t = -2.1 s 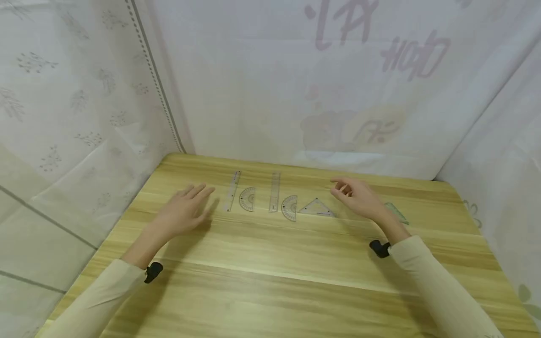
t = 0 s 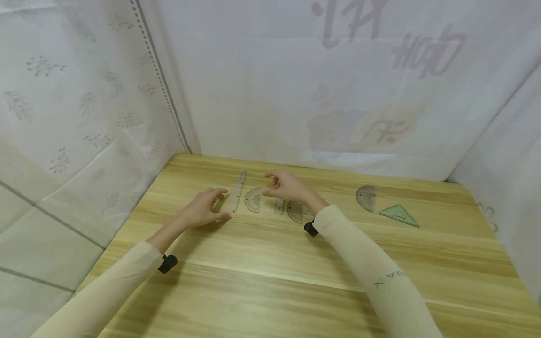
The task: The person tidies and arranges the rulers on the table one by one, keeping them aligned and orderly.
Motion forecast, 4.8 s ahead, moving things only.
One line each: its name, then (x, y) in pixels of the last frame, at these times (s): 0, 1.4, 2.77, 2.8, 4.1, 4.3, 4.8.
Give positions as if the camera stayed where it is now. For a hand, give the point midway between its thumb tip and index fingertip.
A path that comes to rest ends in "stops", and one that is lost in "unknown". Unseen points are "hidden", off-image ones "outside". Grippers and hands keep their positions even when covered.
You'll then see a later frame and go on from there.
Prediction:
right hand: (257, 185) (243, 184) (237, 181) stops

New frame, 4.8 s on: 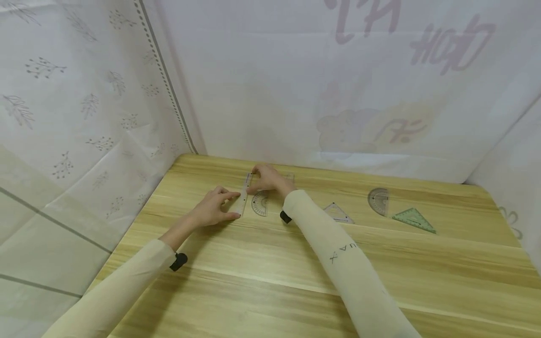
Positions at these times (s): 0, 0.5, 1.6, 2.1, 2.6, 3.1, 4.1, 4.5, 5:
clear straight ruler with black dots: (244, 193) (245, 194) (244, 192) (244, 192) (246, 192) (256, 197) (278, 216) (273, 227) (258, 239)
left hand: (231, 206) (231, 206) (229, 216) (230, 215) (232, 216) (242, 223) (262, 245) (257, 256) (241, 265)
right hand: (242, 181) (244, 179) (244, 173) (243, 170) (248, 169) (256, 172) (280, 189) (274, 200) (261, 211)

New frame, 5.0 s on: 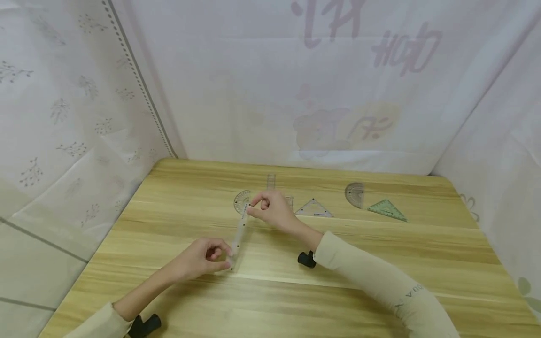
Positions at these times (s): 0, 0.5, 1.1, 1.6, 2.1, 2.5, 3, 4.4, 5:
clear straight ruler with black dots: (239, 237) (231, 239) (224, 244) (220, 246) (218, 251) stops
left hand: (223, 264) (216, 266) (205, 271) (202, 271) (201, 268) (204, 265) (206, 258) (221, 225) (224, 215)
right hand: (241, 209) (233, 213) (226, 219) (223, 221) (222, 226) (218, 224) (218, 223) (263, 219) (273, 211)

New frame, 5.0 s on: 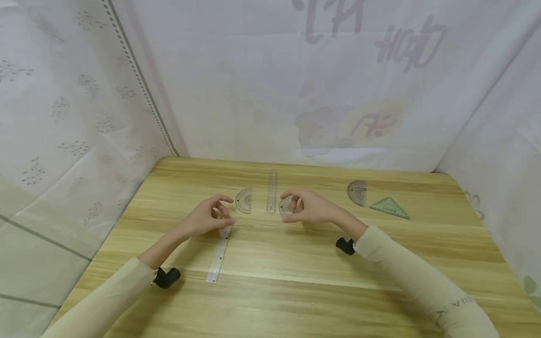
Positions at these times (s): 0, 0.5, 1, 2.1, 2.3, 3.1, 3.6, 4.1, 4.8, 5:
left hand: (226, 213) (230, 206) (230, 204) (233, 207) (233, 206) (234, 205) (234, 205) (233, 207) (231, 210) (231, 212)
right hand: (275, 210) (266, 200) (253, 194) (243, 193) (243, 194) (243, 195) (245, 193) stops

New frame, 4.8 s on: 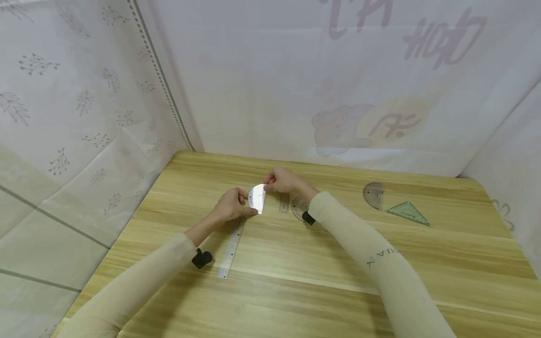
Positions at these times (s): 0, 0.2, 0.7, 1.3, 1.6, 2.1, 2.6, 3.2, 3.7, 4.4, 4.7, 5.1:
small clear semicircular protractor: (257, 198) (256, 197) (256, 195) (259, 196) (264, 199) (271, 203) (276, 209) (273, 217) (272, 226) (272, 242) (269, 246) (263, 245)
left hand: (245, 207) (245, 209) (244, 207) (248, 208) (252, 211) (258, 217) (264, 223) (262, 231) (260, 244) (251, 260) (249, 264) (244, 263)
right hand: (258, 188) (258, 186) (258, 185) (261, 185) (266, 188) (273, 192) (279, 199) (277, 206) (276, 216) (275, 232) (272, 235) (266, 234)

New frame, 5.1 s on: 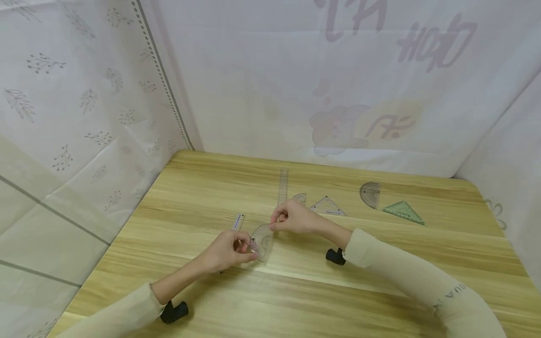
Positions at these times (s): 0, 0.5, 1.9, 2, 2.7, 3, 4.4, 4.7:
small clear semicircular protractor: (261, 241) (255, 243) (252, 255) stops
left hand: (242, 259) (236, 259) (233, 268) (233, 268) (231, 267) (235, 262) (259, 230) (263, 225)
right hand: (264, 230) (258, 232) (256, 244) (255, 244) (253, 244) (251, 241) (283, 223) (288, 217)

